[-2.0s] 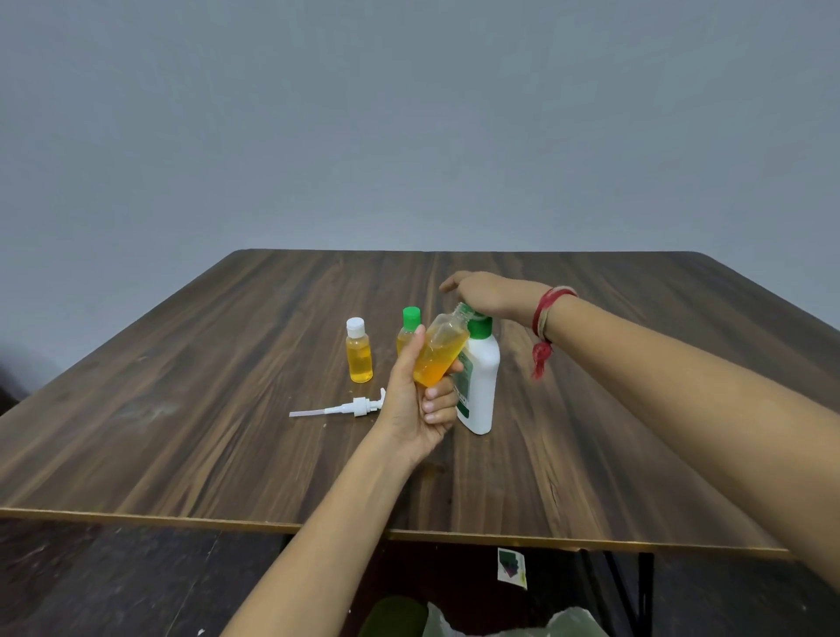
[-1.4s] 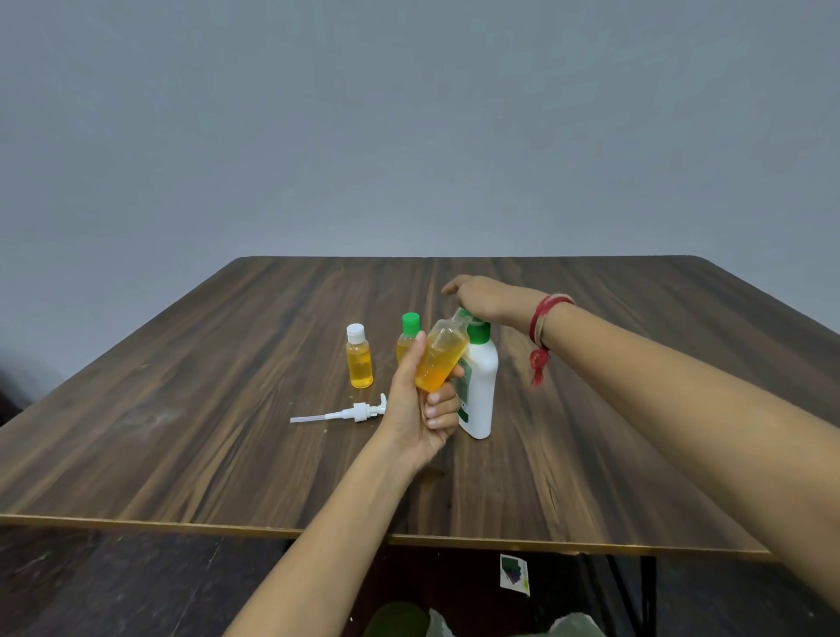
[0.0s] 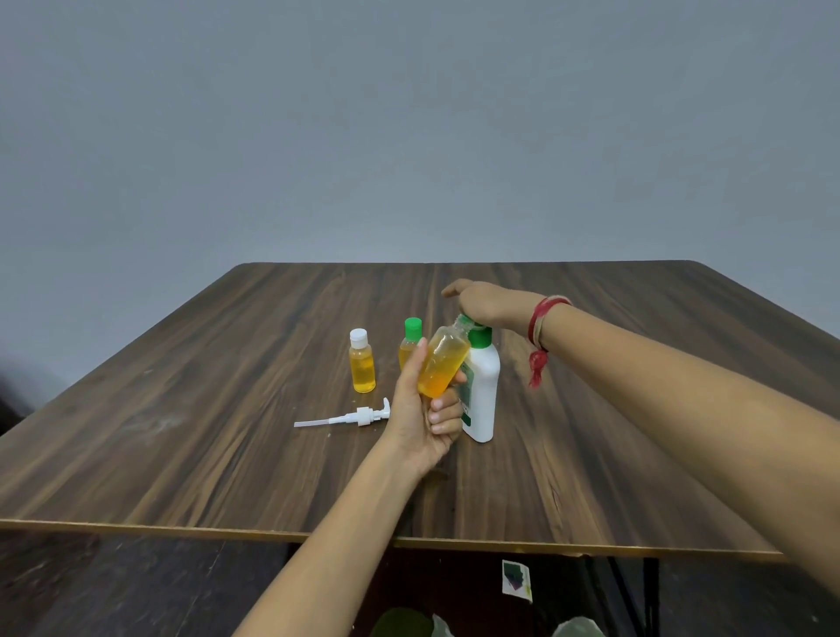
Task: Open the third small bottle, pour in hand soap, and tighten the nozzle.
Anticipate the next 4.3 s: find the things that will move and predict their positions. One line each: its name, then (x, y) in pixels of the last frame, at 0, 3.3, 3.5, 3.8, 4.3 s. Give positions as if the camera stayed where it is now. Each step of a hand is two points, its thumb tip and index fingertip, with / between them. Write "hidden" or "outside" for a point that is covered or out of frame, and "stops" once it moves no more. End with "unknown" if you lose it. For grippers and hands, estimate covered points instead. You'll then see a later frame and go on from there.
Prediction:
right hand: (475, 305)/(449, 292) (466, 304)/(460, 306) (478, 311)/(470, 314) (482, 312)/(470, 314) (461, 302)/(464, 306)

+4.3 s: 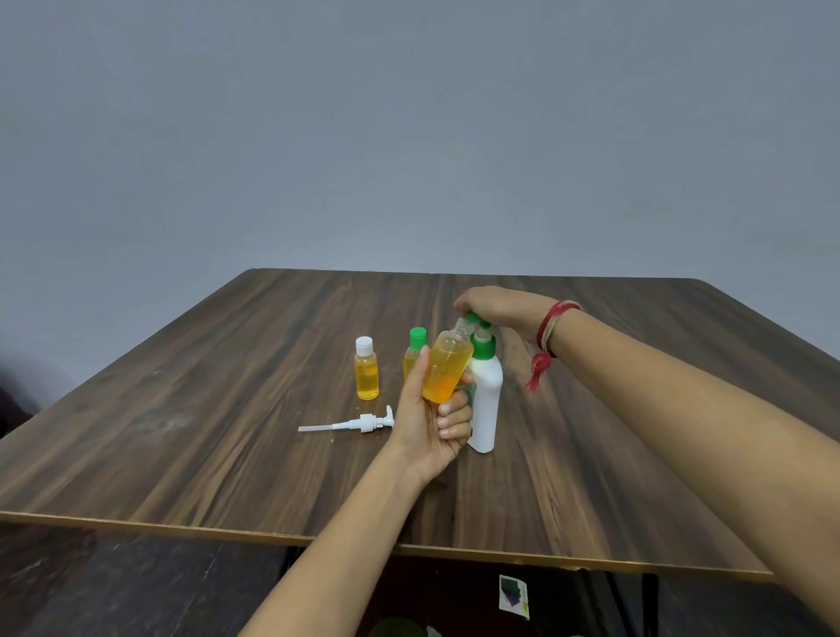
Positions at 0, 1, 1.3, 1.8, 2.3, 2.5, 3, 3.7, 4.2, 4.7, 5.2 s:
white hand soap bottle with green pump: (484, 393) (471, 406) stops
small clear pump bottle: (448, 364) (301, 395) (309, 400) (366, 375) (441, 397) (446, 401) (466, 397) (465, 398) (462, 403) (461, 402) (454, 404)
white pump nozzle: (365, 423) (369, 423) (370, 425) (525, 390) (522, 279) (512, 290) (474, 342) (475, 346) (471, 355) (471, 356) (464, 356)
left hand: (427, 348)/(470, 382) (281, 387)/(331, 403) (289, 392)/(339, 409) (367, 390)/(395, 376) (454, 418)/(462, 396) (460, 425)/(464, 395) (481, 420)/(483, 390) (487, 424)/(476, 389) (477, 429)/(472, 397) (469, 427)/(470, 397) (463, 427)/(462, 395)
right hand: (465, 313)/(469, 317) (359, 439)/(369, 397) (370, 428)/(374, 419) (553, 407)/(560, 422) (545, 251)/(524, 256) (534, 261)/(510, 267) (469, 319)/(432, 277) (448, 373)/(489, 272) (444, 376)/(478, 294) (461, 374)/(474, 290) (454, 378)/(487, 294)

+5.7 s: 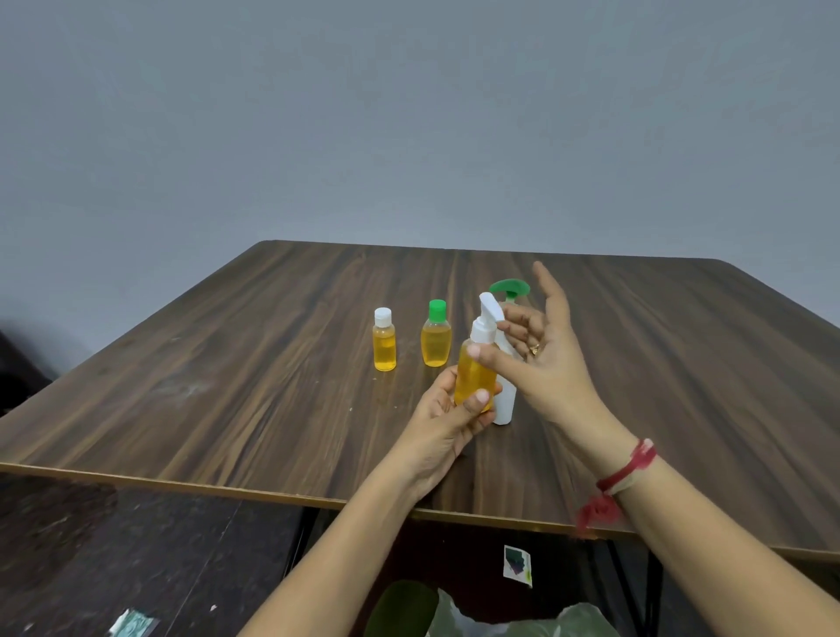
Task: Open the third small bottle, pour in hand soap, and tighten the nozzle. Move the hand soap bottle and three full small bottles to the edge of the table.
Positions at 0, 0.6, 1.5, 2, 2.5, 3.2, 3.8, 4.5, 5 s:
white hand soap bottle with green pump: (505, 387) (505, 387) (505, 387) (505, 387) (505, 387) (503, 362) (504, 361) (504, 348) (504, 313)
small clear pump bottle: (476, 374) (471, 374) (476, 393) (472, 396) (455, 396) (450, 395) (451, 392) stops
white pump nozzle: (484, 326) (478, 324) (493, 346) (496, 352) (466, 354) (456, 359) (452, 358) (453, 362) (456, 372)
left hand: (497, 393)/(487, 364) (491, 394)/(485, 364) (494, 407)/(489, 373) (488, 421)/(478, 395) (472, 416)/(459, 390) (470, 410)/(452, 388) (473, 410)/(446, 395) (473, 411)/(446, 394) (484, 413)/(457, 373)
right hand: (466, 348)/(530, 264) (461, 353)/(499, 274) (478, 362)/(524, 270) (486, 354)/(535, 264) (488, 401)/(522, 343) (476, 384)/(510, 341) (486, 385)/(506, 342) (488, 369)/(494, 329) (490, 344)/(496, 308)

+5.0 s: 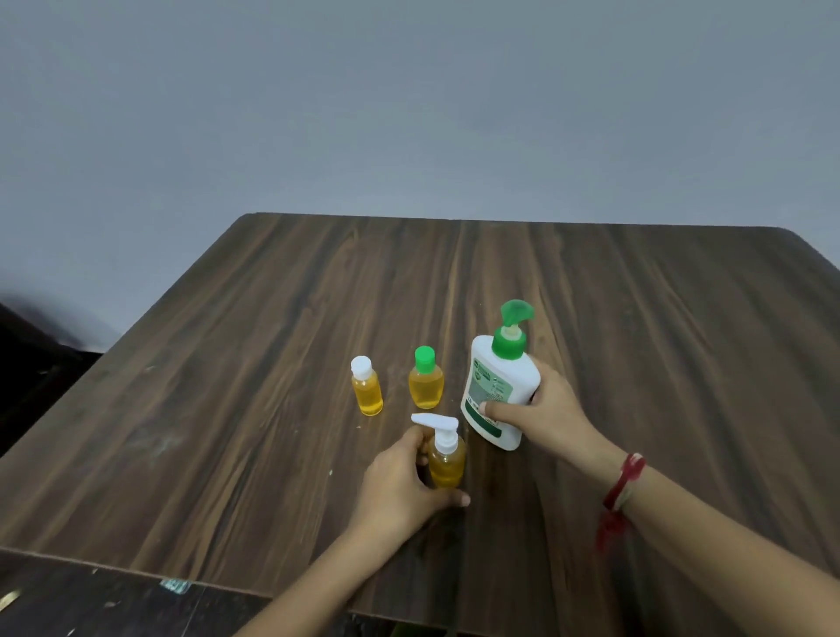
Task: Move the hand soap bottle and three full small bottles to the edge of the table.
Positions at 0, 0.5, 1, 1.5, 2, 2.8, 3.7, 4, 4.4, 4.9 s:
white hand soap bottle with green pump: (500, 386) (526, 268) (459, 199) (427, 191) (422, 196) stops
small clear pump bottle: (446, 461) (443, 456) (443, 456) (443, 456) (443, 456) (443, 456) (443, 456) (443, 456) (447, 447) (517, 281)
white pump nozzle: (445, 437) (439, 431) (439, 431) (439, 431) (439, 431) (439, 431) (439, 431) (439, 431) (448, 423) (526, 248)
left hand: (473, 498)/(445, 443) (431, 423)/(423, 376) (407, 342)/(411, 299) (389, 247)/(389, 224) (379, 234)/(376, 219) (382, 235)/(381, 222) (395, 330)/(400, 318) (398, 350)/(414, 326) (407, 344)/(430, 320) (438, 258)/(454, 244)
right hand: (484, 409)/(492, 369) (507, 314)/(509, 277) (451, 235)/(458, 206) (421, 211)/(432, 197) (420, 214)/(435, 195) (443, 215)/(461, 196) (490, 411)/(463, 366) (449, 487)/(433, 419) (440, 455)/(429, 420) (512, 289)/(519, 255)

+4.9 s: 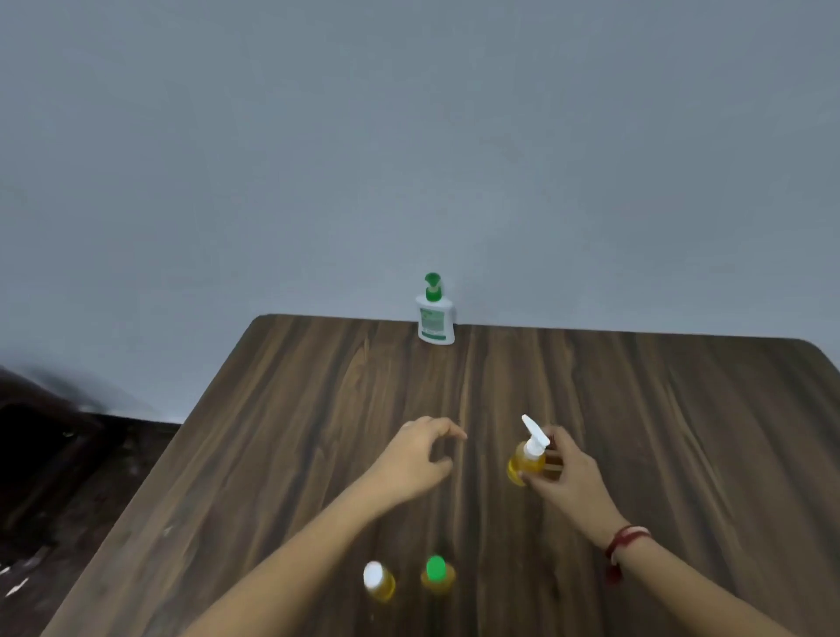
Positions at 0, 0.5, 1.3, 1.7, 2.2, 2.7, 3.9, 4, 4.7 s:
small clear pump bottle: (526, 464) (483, 339) (478, 329) stops
white pump nozzle: (535, 443) (487, 320) (479, 309) stops
small bottle with white cap: (379, 580) (379, 580) (379, 580) (379, 580) (379, 580) (395, 530) (489, 353) (493, 350) (534, 337)
small bottle with green cap: (437, 575) (437, 575) (437, 575) (437, 575) (437, 575) (448, 527) (505, 328) stops
left hand: (447, 454)/(463, 431) (434, 360)/(439, 349) (441, 358)/(444, 346) (373, 454)/(387, 439) (381, 626)/(377, 561) (413, 546)/(404, 513) (497, 360)/(485, 342) (503, 356)/(488, 338) (520, 351)/(516, 337)
right hand: (522, 479)/(529, 445) (478, 344)/(486, 325) (476, 334)/(487, 309) (474, 470)/(460, 435) (450, 618)/(437, 558) (431, 545)/(446, 513) (505, 340)/(520, 320) (523, 347)/(539, 324) (527, 345)/(533, 329)

